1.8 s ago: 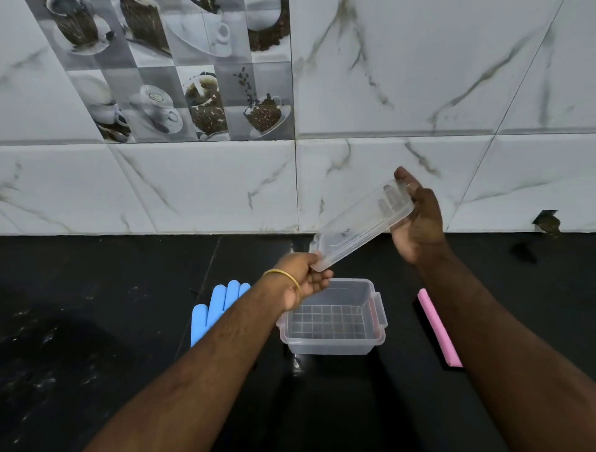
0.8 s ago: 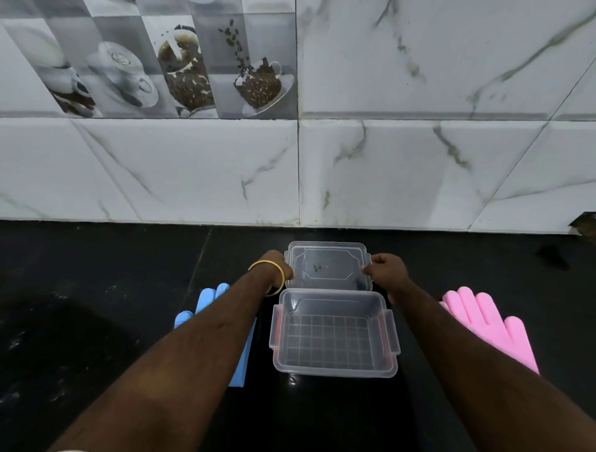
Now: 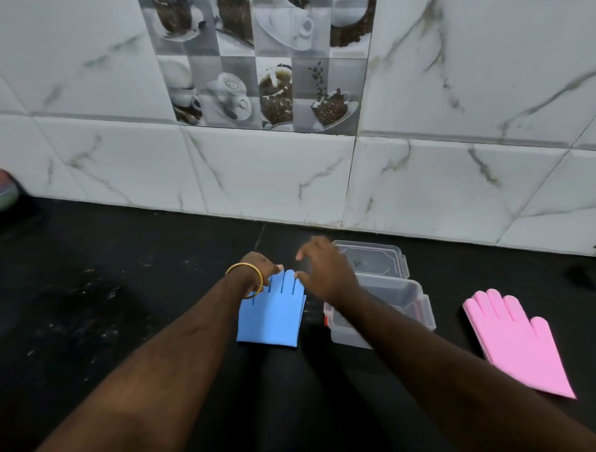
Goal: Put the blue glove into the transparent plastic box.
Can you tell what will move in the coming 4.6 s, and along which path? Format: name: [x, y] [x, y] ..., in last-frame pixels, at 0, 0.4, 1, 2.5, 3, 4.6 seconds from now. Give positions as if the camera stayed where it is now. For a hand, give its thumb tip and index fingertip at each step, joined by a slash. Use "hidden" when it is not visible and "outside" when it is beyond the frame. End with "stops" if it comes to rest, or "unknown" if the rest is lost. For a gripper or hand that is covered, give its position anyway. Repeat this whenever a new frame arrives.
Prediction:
blue rubber glove: [273, 310] [272, 303] [251, 285] [372, 292] [373, 299] [375, 312]
left hand: [282, 268]/[274, 276] [248, 288]/[243, 298] [210, 283]/[252, 325] [356, 289]/[368, 286] [365, 305]/[378, 305] [364, 325]/[367, 298]
right hand: [298, 276]/[300, 260] [272, 349]/[259, 336] [271, 289]/[263, 283] [391, 300]/[400, 284] [392, 316]/[388, 312] [382, 320]/[379, 301]

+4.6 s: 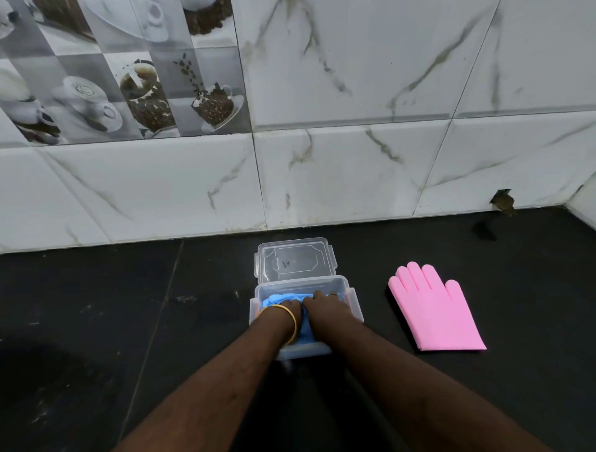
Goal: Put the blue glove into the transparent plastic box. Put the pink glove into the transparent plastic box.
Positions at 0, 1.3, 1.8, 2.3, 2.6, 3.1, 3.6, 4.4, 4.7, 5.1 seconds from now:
blue rubber glove: [300, 317] [317, 335] stops
pink rubber glove: [436, 309] [436, 309] [428, 309] [429, 306] [431, 295] [450, 262] [330, 238] [306, 302] stops
left hand: [295, 331]/[297, 299] [363, 284]/[354, 277] [436, 334]/[415, 334] [435, 324]/[415, 331] [443, 313]/[435, 321] [461, 259]/[460, 275] [270, 243]/[326, 214] [253, 281]/[287, 281] [268, 286]/[297, 286] [273, 285]/[300, 293]
right hand: [311, 321]/[307, 302] [370, 273]/[367, 272] [467, 323]/[479, 323] [458, 323]/[462, 323] [468, 304]/[463, 305] [470, 264]/[468, 248] [360, 241]/[348, 229] [334, 299]/[352, 267] [336, 305]/[331, 282] [324, 305]/[316, 300]

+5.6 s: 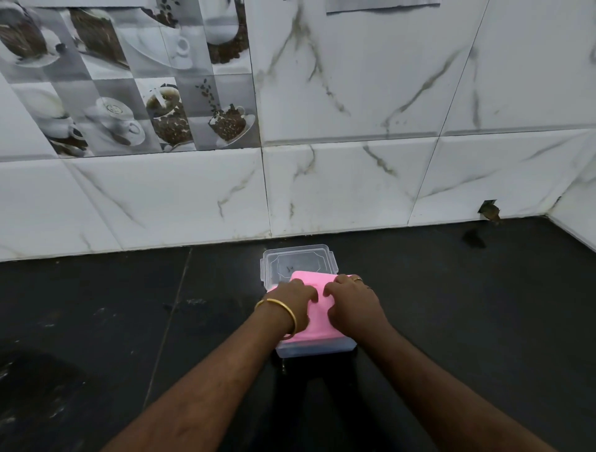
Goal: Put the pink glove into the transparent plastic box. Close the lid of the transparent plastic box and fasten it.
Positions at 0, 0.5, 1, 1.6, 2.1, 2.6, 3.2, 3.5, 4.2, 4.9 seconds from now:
transparent plastic lid: [298, 263] [298, 263] [298, 263] [298, 263] [298, 263] [298, 263] [302, 252] [304, 250] [303, 231] [312, 271]
pink rubber glove: [317, 308] [322, 318] [318, 321] [322, 318] [317, 320] [316, 317] [322, 315] [308, 314] stops
left hand: [308, 313]/[318, 293] [304, 336]/[313, 305] [303, 337]/[313, 306] [310, 327]/[312, 304] [298, 338]/[307, 313] [305, 295]/[312, 282] [316, 323]/[317, 312] [282, 246]/[270, 256] [249, 213]/[262, 236] [257, 269]/[260, 262]
right hand: [337, 304]/[325, 294] [335, 309]/[323, 305] [320, 305]/[317, 304] [333, 332]/[320, 307] [324, 320]/[314, 305] [331, 290]/[321, 280] [330, 263]/[338, 261] [330, 265]/[337, 268] [345, 203]/[339, 234] [355, 250]/[364, 252]

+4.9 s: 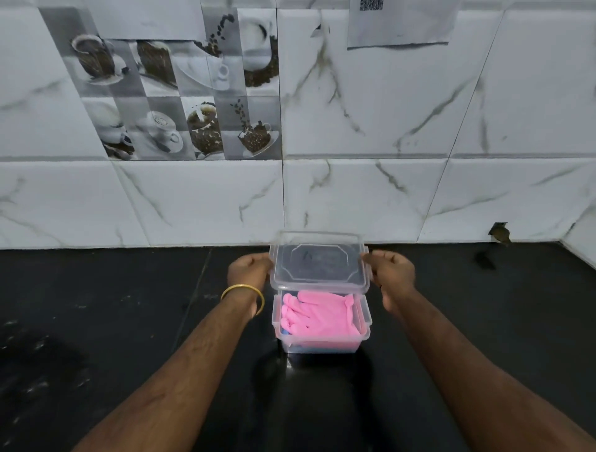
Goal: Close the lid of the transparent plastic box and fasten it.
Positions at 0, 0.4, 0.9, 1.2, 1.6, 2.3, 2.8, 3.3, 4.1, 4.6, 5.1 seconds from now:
transparent plastic lid: [319, 263] [324, 308] [324, 307] [322, 309] [320, 308] [313, 306] [320, 307] stops
left hand: [270, 266]/[273, 260] [285, 310]/[281, 306] [283, 310]/[277, 307] [278, 313]/[276, 308] [314, 296]/[300, 268] [284, 306]/[273, 315] [291, 325]/[275, 315] [278, 312]/[271, 299] [278, 303]/[274, 294] [299, 296]/[269, 278] [376, 335]/[347, 275]
right hand: [361, 256]/[370, 258] [359, 306]/[366, 303] [360, 306]/[363, 302] [358, 306]/[361, 299] [330, 294]/[331, 269] [321, 299]/[323, 274] [290, 299]/[289, 278] [290, 299]/[288, 278] [289, 302]/[289, 279] [303, 294]/[300, 270] [374, 302]/[355, 322]

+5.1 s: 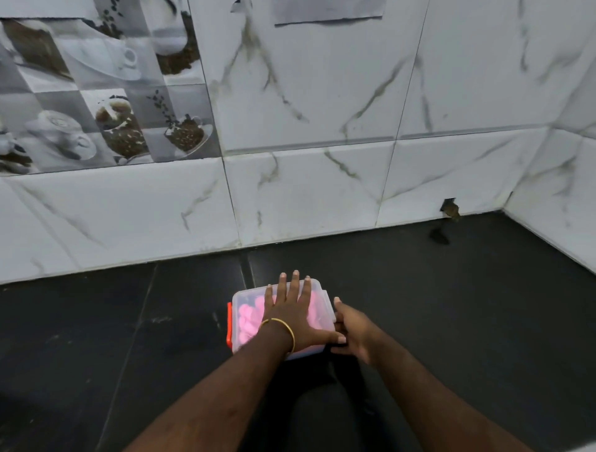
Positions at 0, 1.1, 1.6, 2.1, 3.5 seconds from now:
transparent plastic lid: [281, 317] [279, 317] [281, 315] [276, 301] [272, 237]
transparent plastic box with red latches: [281, 326] [281, 326] [281, 326] [277, 315] [274, 251]
left hand: [341, 336]/[307, 274] [330, 331]/[307, 277] [317, 307]/[290, 270] [240, 312]/[231, 300] [251, 237]/[240, 242]
right hand: [337, 300]/[320, 323] [321, 286]/[321, 298] [318, 294]/[334, 286] [319, 293]/[318, 289] [302, 230]/[309, 218]

